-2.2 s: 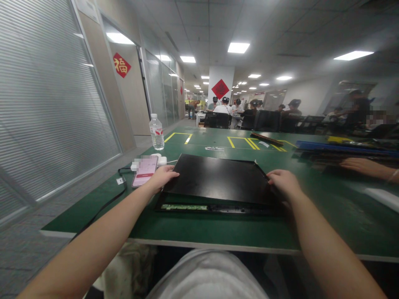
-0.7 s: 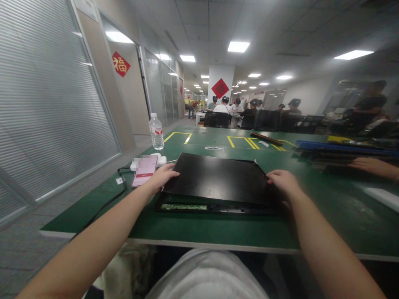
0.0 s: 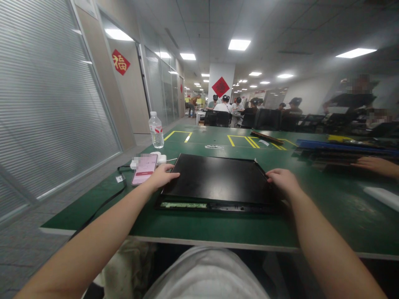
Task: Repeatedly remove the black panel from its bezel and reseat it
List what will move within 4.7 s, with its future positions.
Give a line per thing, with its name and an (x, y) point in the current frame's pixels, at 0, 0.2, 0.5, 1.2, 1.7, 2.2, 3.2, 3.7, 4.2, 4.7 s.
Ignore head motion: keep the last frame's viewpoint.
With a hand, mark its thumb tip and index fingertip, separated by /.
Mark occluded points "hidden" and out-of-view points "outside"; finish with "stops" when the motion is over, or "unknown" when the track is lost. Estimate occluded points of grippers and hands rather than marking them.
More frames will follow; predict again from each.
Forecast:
left hand: (182, 175)/(180, 172) (181, 177)/(179, 176) (181, 178)/(178, 177) (180, 179)/(177, 174) (180, 179)/(177, 174) (181, 180)/(178, 175) (179, 202)/(190, 180) (177, 202)/(191, 181) (176, 200)/(191, 185) (178, 177)/(182, 172)

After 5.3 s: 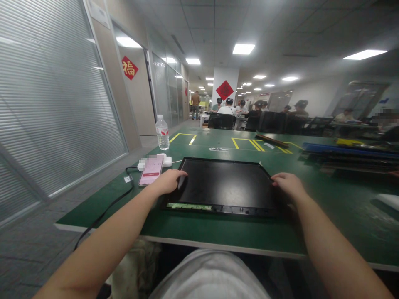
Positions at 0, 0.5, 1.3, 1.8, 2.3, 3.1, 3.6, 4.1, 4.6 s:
left hand: (174, 181)/(187, 176) (173, 181)/(182, 179) (174, 180)/(183, 174) (173, 181)/(183, 174) (175, 179)/(184, 172) (180, 177)/(185, 163) (182, 175)/(183, 167) (183, 174)/(182, 164) (187, 174)/(181, 164)

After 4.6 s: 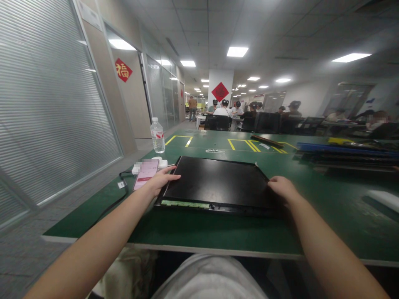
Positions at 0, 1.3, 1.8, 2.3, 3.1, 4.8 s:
flat black panel: (219, 181) (219, 181) (219, 179) (221, 175) (226, 168) (290, 170)
left hand: (183, 177)/(177, 167) (182, 179)/(181, 171) (185, 174)/(183, 166) (183, 171)/(182, 160) (177, 164)/(175, 156) (181, 180)/(181, 176)
right hand: (269, 184)/(268, 184) (269, 184)/(266, 184) (269, 185)/(267, 184) (267, 179)/(266, 176) (279, 165)/(275, 164) (303, 174)/(314, 173)

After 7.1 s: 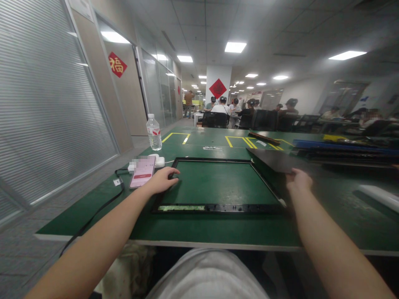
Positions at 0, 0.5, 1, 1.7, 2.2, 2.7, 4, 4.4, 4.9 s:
flat black panel: (284, 165) (271, 153) (237, 158) (218, 166) (211, 165) (211, 169) (215, 176) stops
left hand: (179, 179)/(181, 175) (179, 171)/(179, 168) (175, 160)/(177, 161) (169, 162)/(171, 158) (168, 162)/(170, 158) (169, 163)/(169, 159) (180, 175)/(178, 172) stops
right hand: (290, 171)/(298, 170) (292, 163)/(295, 162) (287, 162)/(286, 158) (262, 171)/(260, 171) (262, 172)/(259, 170) (264, 173)/(261, 168) (268, 175)/(266, 169) (268, 176)/(264, 171) (268, 176)/(264, 172)

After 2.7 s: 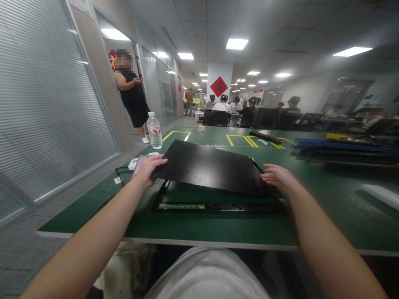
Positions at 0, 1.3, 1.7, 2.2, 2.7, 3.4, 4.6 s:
flat black panel: (211, 168) (215, 175) stops
left hand: (169, 162)/(169, 158) (180, 173)/(178, 170) (180, 174)/(178, 172) (181, 173)/(180, 171) (178, 172)/(178, 169) (178, 172)/(177, 169) unknown

